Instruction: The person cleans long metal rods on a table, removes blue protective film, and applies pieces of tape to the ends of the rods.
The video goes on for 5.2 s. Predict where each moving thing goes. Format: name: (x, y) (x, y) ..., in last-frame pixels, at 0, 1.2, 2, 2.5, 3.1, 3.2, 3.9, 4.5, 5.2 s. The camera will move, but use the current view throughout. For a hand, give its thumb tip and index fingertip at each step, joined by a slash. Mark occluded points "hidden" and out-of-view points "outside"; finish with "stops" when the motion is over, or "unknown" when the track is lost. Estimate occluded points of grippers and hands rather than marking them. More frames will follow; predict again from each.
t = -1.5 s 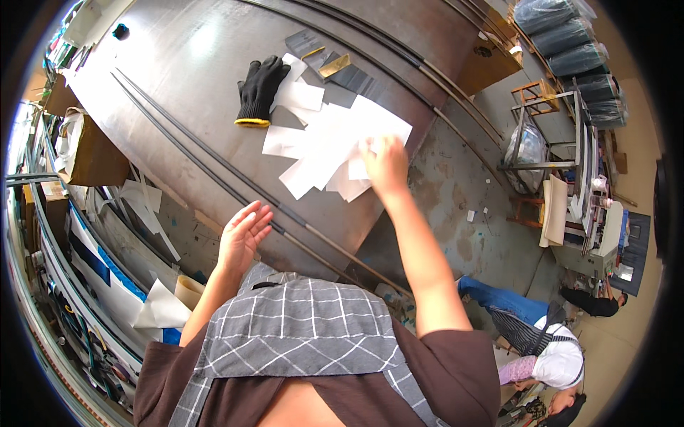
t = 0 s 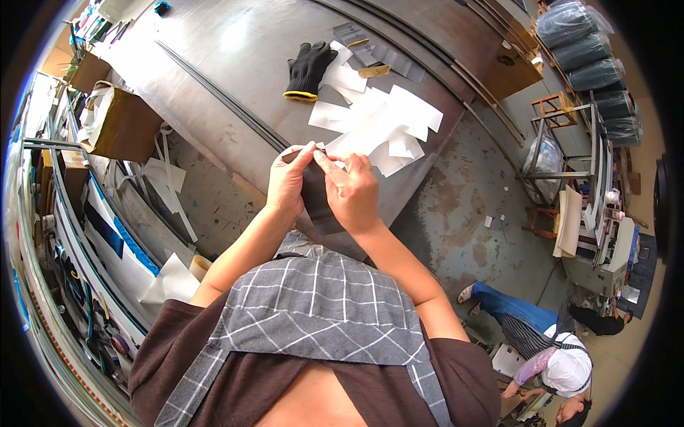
long dark metal rod: (273, 142) (273, 142) (280, 173) (283, 176) (283, 175) (283, 175) (266, 186) (266, 186) (252, 195)
dark tape piece: (320, 200) (211, 194) (293, 208) (298, 210) (298, 209) (297, 209) (292, 224) (295, 208) (285, 214)
left hand: (311, 145)/(311, 149) (186, 174)/(191, 170) (294, 192)/(295, 194) (300, 190)/(300, 193) (300, 190)/(301, 192) (300, 190)/(301, 193) (288, 196)/(294, 206) (277, 210)/(294, 202) (283, 210)/(288, 202)
right hand: (331, 168)/(322, 150) (405, 167)/(417, 163) (385, 272)/(384, 265) (385, 272)/(384, 265) (383, 274)/(383, 265) (383, 274)/(382, 266) (312, 231)/(320, 237) (327, 244)/(332, 247) (319, 248)/(317, 261)

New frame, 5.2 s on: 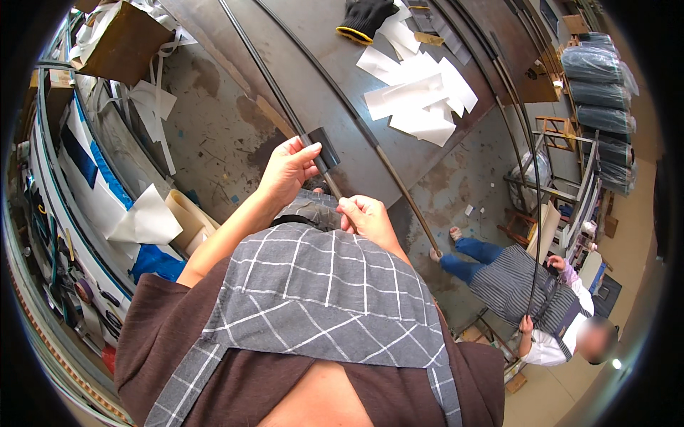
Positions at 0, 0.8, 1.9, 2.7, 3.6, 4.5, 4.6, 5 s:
long dark metal rod: (294, 120) (284, 122) (315, 86) stops
dark tape piece: (321, 151) (312, 155) (342, 143) stops
dark tape piece: hidden hidden (452, 43) (402, 96) (373, 167) (384, 164) (385, 163) (375, 167)
left hand: (315, 147)/(321, 139) (305, 149)/(312, 146) (299, 129)/(297, 120) (411, 62)/(408, 61) (385, 112)/(389, 121) (393, 112)/(397, 119) (394, 111)/(401, 119) (404, 140)/(396, 119)
right hand: (344, 197)/(337, 211) (342, 196)/(336, 208) (451, 56)/(457, 51) (419, 97)/(426, 84) (422, 121)/(394, 108) (436, 120)/(403, 107) (431, 119)/(404, 107) (389, 130)/(395, 117)

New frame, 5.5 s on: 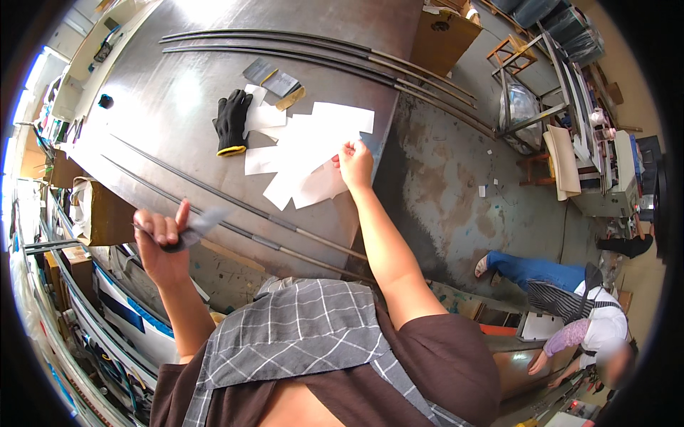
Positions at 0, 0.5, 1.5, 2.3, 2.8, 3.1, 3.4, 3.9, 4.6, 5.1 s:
long dark metal rod: (363, 75) (363, 75) (250, 197) (247, 213) (248, 216) (248, 216) (248, 216) (251, 216) (249, 227) (240, 231)
dark tape piece: (198, 227) (213, 258) (262, 238) (280, 246) (278, 248) (277, 248) (279, 247) (283, 253) (282, 240) (274, 250)
left hand: (137, 232)/(148, 233) (185, 250)/(192, 249) (253, 222)/(258, 226) (278, 227)/(279, 229) (277, 231)/(278, 232) (277, 231)/(278, 234) (279, 231)/(279, 234) (282, 233)/(284, 231) (261, 251)/(272, 239) (264, 254)/(269, 244)
right hand: (341, 145)/(343, 146) (385, 104)/(388, 103) (345, 246)/(352, 244) (338, 270)/(348, 268) (337, 273)/(347, 271) (337, 274)/(348, 273) (337, 273)/(347, 273) (295, 251)/(320, 256) (315, 276)/(319, 273) (306, 283)/(306, 289)

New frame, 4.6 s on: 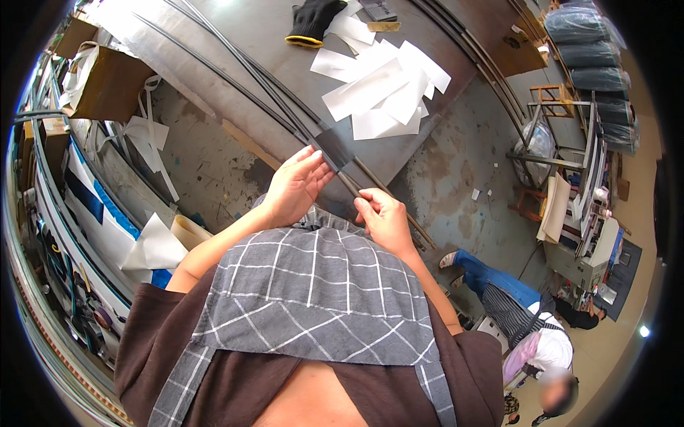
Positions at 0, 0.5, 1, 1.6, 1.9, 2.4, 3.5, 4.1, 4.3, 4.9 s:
long dark metal rod: (273, 115) (273, 115) (273, 115) (273, 115) (273, 115) (273, 115) (244, 134) (418, 176) (531, 219) (596, 248)
long dark metal rod: (299, 104) (299, 104) (299, 104) (299, 104) (299, 104) (299, 104) (271, 119) (455, 161) (545, 206) (596, 252)
long dark metal rod: (299, 124) (284, 125) (283, 135) (275, 131) (292, 113) (286, 100) (277, 122) (447, 166) (555, 229) (598, 259)
dark tape piece: (332, 151) (319, 157) (320, 156) (301, 163) (323, 144) hidden hidden hidden hidden hidden
left hand: (314, 152)/(328, 145) (307, 158)/(315, 149) (304, 156)/(310, 151) (296, 153)/(302, 150) (319, 131)/(327, 129) (352, 146)/(345, 112) (208, 108)/(263, 71) (555, 245)/outside (619, 290)/(633, 143) (616, 246)/(613, 241)
right hand: (356, 201)/(356, 199) (342, 205)/(333, 212) (338, 204)/(329, 211) (336, 203)/(330, 209) (358, 187)/(354, 186) (385, 185)/(389, 176) (399, 275)/(401, 277) (416, 237)/(411, 238) (449, 243)/(444, 242) (504, 259)/(496, 258)

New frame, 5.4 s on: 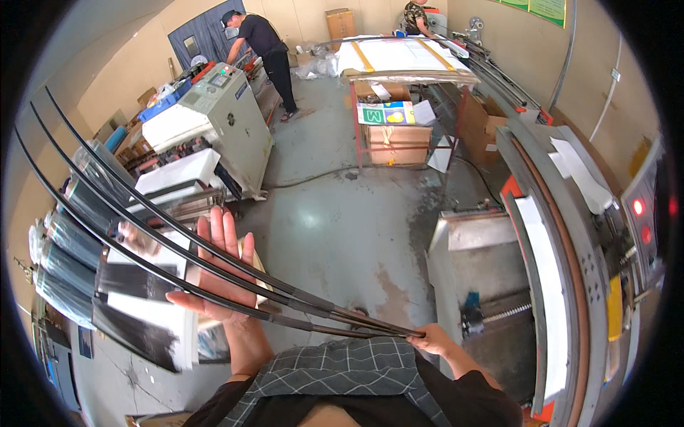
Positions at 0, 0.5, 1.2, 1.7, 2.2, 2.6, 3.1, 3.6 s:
long dark metal rod: (224, 303) (236, 115) (316, 50) (368, 48) (380, 57) (366, 43) (366, 47) hidden
long dark metal rod: (233, 262) (244, 111) (327, 49) (378, 52) (385, 60) (368, 46) (367, 49) hidden
long dark metal rod: (229, 279) (239, 120) (322, 54) (375, 54) (384, 61) (368, 46) (366, 48) hidden
left hand: (169, 299)/(206, 219) (212, 109)/(234, 93) (307, 36)/(330, 35) (372, 38)/(386, 43) (404, 57)/(406, 63) (381, 46)/(390, 51) (340, 71)/(350, 69) (341, 101)/(347, 106)
right hand: (404, 341)/(410, 341) (345, 197)/(354, 206) (342, 124)/(342, 134) (325, 100)/(318, 105) (325, 72)/(318, 76) (323, 69)/(319, 73) (302, 80)/(305, 85) (279, 175)/(276, 176)

